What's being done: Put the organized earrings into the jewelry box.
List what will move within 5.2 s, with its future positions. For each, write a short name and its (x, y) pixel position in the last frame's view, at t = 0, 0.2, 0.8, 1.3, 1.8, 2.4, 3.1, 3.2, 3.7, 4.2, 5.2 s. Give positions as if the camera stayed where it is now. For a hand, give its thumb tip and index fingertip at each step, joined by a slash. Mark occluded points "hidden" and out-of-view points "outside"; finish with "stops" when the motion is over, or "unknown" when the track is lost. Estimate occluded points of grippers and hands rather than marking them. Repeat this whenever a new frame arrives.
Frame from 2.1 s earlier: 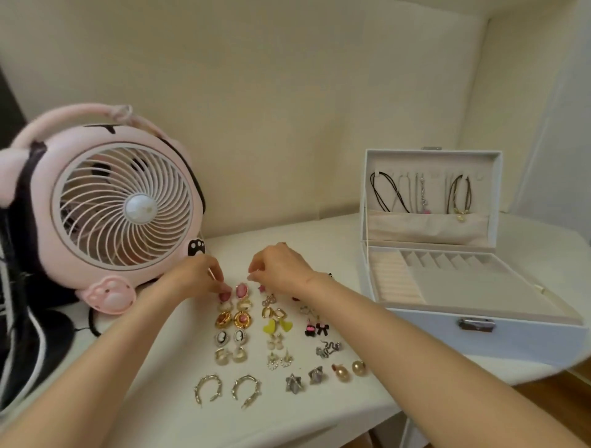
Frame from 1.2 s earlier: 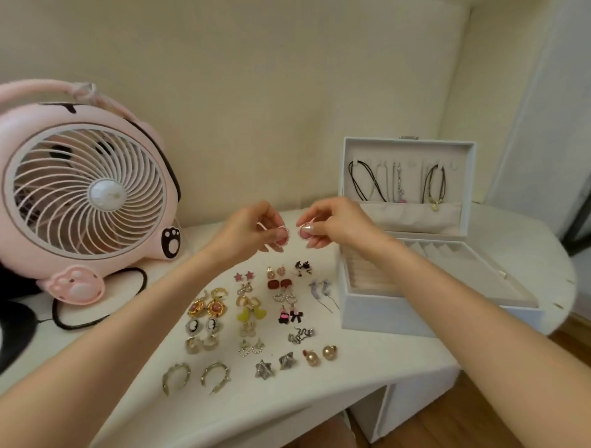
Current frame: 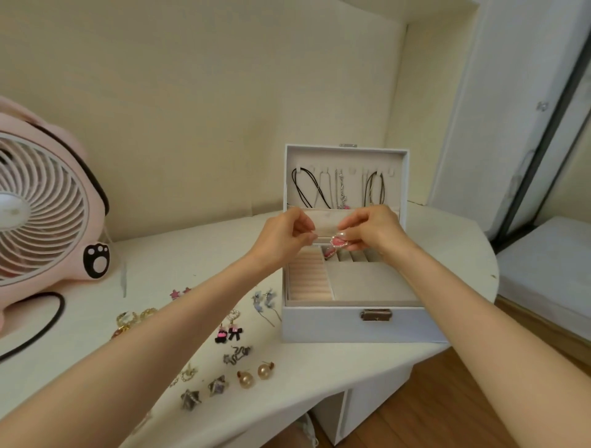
pink oval earring: (339, 241) (337, 252) (333, 256) stops
small pale gold hoop earring: (127, 319) (127, 319) (127, 319) (127, 319) (121, 320) (187, 259) (326, 243) (331, 245) (332, 245) (331, 246) (331, 233)
small pale gold hoop earring: (149, 314) (149, 314) (149, 314) (149, 314) (146, 315) (219, 252) (349, 243) (350, 243) (348, 240) (349, 246) (350, 255)
left hand: (314, 234)/(312, 229) (298, 233)/(302, 231) (263, 246)/(264, 247) (149, 306)/(141, 297) (139, 320)/(125, 305) (197, 249)/(197, 250) (327, 244)/(321, 236) (332, 244)/(327, 237) (331, 244)/(328, 240) (332, 244)/(328, 240) (330, 226)/(329, 230)
right hand: (342, 239)/(340, 231) (343, 250)/(341, 242) (334, 237)/(337, 240) (201, 279)/(197, 279) (146, 312)/(140, 305) (221, 254)/(217, 244) (348, 245)/(348, 235) (349, 247)/(347, 238) (351, 239)/(347, 233) (350, 245)/(348, 238) (331, 243)/(336, 233)

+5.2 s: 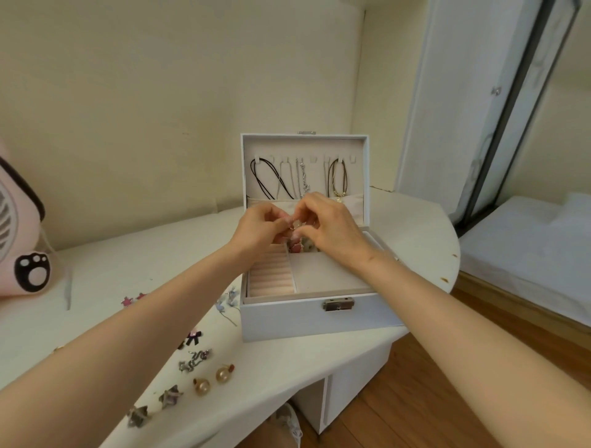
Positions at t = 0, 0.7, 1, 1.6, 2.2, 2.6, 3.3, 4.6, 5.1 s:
small pale gold hoop earring: (292, 224) (306, 243) (314, 240) (310, 244) stops
small pale gold hoop earring: (307, 246) (307, 246) (324, 241) (317, 245) stops
gold earring with pink stone: (59, 356) (59, 356) (59, 356) (59, 356) (59, 356) (59, 356) (57, 352) (342, 219) (347, 227)
gold earring with pink stone: (86, 347) (86, 347) (86, 347) (86, 347) (86, 347) (86, 347) (81, 350) (364, 234) (363, 244)
left hand: (291, 217)/(290, 221) (302, 234)/(302, 234) (316, 236)/(310, 235) (310, 226)/(310, 224) (212, 262)/(201, 259) (84, 348)/(81, 327) (69, 342)/(66, 337) (343, 226)/(344, 218) (348, 231)/(349, 225)
right hand: (294, 235)/(297, 223) (321, 241)/(318, 233) (330, 238)/(324, 232) (320, 246)/(316, 240) (219, 255)/(218, 254) (104, 317)/(109, 307) (66, 351)/(74, 335) (360, 239)/(358, 230) (358, 236)/(358, 231)

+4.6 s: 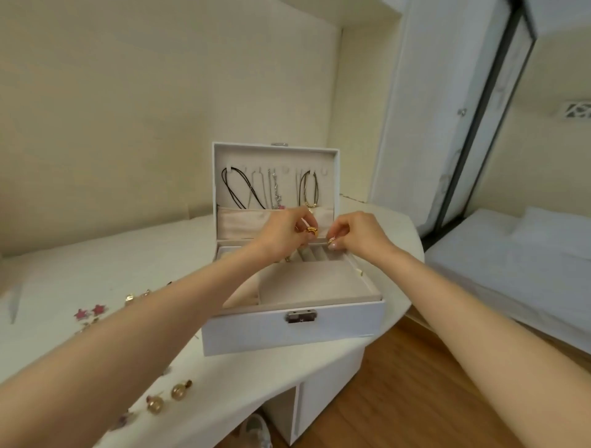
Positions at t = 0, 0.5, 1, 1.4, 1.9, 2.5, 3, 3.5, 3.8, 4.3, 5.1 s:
gold earring with pink stone: (311, 230) (316, 239) (325, 241) (332, 254) stops
gold earring with pink stone: (332, 245) (332, 255) stops
black and white cameo earring: outside outside outside outside outside outside outside (60, 323) (182, 276) (272, 251) (285, 252)
black and white cameo earring: (17, 390) (17, 390) (17, 390) (17, 390) (17, 390) (17, 390) (15, 391) (85, 317) (219, 268) (319, 248) (321, 252)
left hand: (312, 237)/(313, 229) (317, 242)/(318, 236) (325, 249)/(320, 234) (313, 237)/(319, 234) (284, 234)/(288, 229) (76, 322)/(54, 317) (7, 392)/outside (86, 319)/(61, 317) (191, 276)/(182, 266) (276, 254)/(278, 248) (285, 248)/(295, 246)
right hand: (329, 250)/(327, 241) (328, 247)/(328, 242) (323, 241)/(324, 236) (330, 257)/(328, 252) (316, 233)/(313, 233) (75, 325)/(91, 318) (4, 392)/(12, 378) (82, 319)/(88, 312) (215, 268)/(219, 263) (319, 244)/(332, 241) (320, 247)/(332, 240)

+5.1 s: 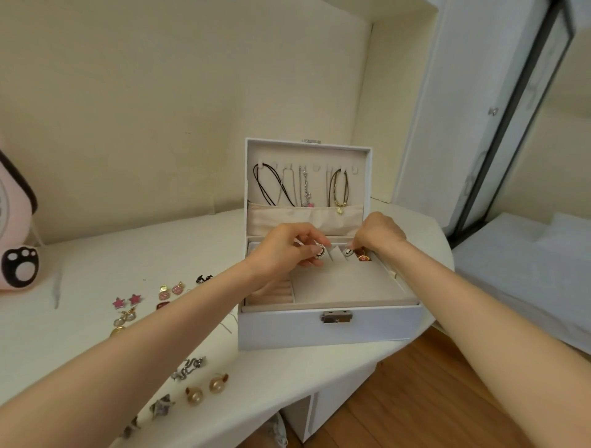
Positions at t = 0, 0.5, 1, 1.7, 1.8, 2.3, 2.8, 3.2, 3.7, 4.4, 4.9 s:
black and white cameo earring: (319, 251) (339, 242) (350, 253) stops
cream and gold round earring: (33, 406) (33, 406) (33, 406) (33, 406) (33, 406) (33, 406) (30, 409) (50, 364) (208, 258) (295, 250) (296, 255)
cream and gold round earring: (61, 399) (61, 399) (61, 399) (61, 399) (61, 399) (61, 399) (53, 404) (62, 370) (236, 239) (328, 241) (325, 250)
left hand: (318, 247)/(328, 245) (331, 242)/(328, 231) (321, 242)/(326, 243) (308, 241)/(312, 240) (301, 242)/(302, 235) (131, 314)/(118, 312) (49, 418)/(45, 385) (58, 370)/(51, 358) (215, 260)/(213, 253) (301, 252)/(300, 247) (300, 257)/(301, 251)
right hand: (348, 247)/(361, 240) (340, 240)/(341, 238) (344, 250)/(365, 246) (351, 233)/(357, 240) (338, 229)/(340, 236) (140, 308)/(150, 309) (53, 413)/(31, 399) (77, 364)/(56, 370) (240, 232)/(235, 230) (334, 245)/(323, 234) (334, 245)/(321, 245)

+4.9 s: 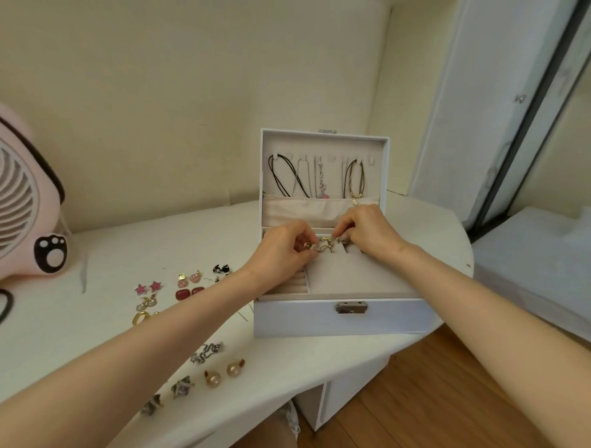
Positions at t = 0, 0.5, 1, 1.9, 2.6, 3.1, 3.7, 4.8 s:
cream and gold round earring: (310, 246) (314, 240) (335, 233) hidden hidden hidden hidden (330, 226)
cream and gold round earring: (340, 241) (351, 245) (351, 245) (355, 240) (354, 242) stops
left hand: (315, 248)/(316, 242) (321, 244)/(319, 234) (339, 233)/(340, 215) (324, 228)/(333, 226) (324, 229)/(333, 228) (325, 228)/(334, 228) (324, 226)/(333, 224) (332, 223)/(331, 222)
right hand: (349, 237)/(336, 236) (348, 220)/(339, 218) (338, 230)/(332, 218) (354, 241)/(352, 237) (361, 238)/(356, 237) (354, 247)/(349, 243) (358, 230)/(348, 226) (335, 231)/(331, 218)

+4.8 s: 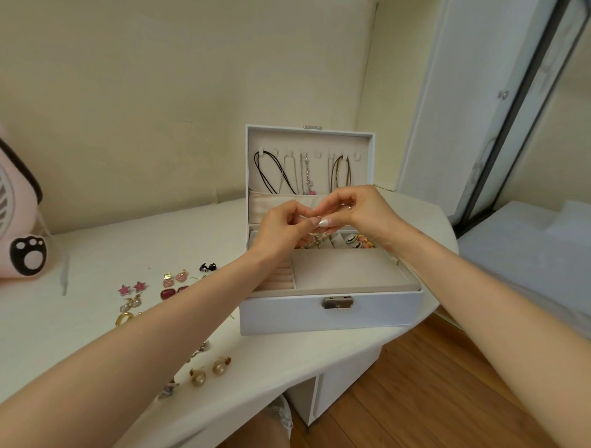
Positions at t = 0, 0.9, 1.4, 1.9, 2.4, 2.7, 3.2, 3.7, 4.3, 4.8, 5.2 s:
cream and gold round earring: (316, 222) (315, 217) (330, 239) (334, 241) (328, 243) (329, 242) (328, 242) (322, 240) (329, 241) stops
left hand: (318, 219)/(317, 218) (315, 216)/(318, 226) (299, 213)/(307, 217) (299, 212)/(307, 217) (301, 212)/(309, 218) (298, 205)/(305, 212) (273, 224)/(277, 229) (284, 228)/(289, 233) stops
right hand: (321, 227)/(317, 214) (319, 222)/(313, 211) (332, 242)/(325, 235) (344, 244)/(332, 236) (336, 245)/(326, 240) (343, 237)/(328, 236) (334, 244)/(327, 241) (330, 244)/(319, 238) (344, 232)/(331, 226) (331, 237)/(321, 238) (337, 247)/(335, 242)

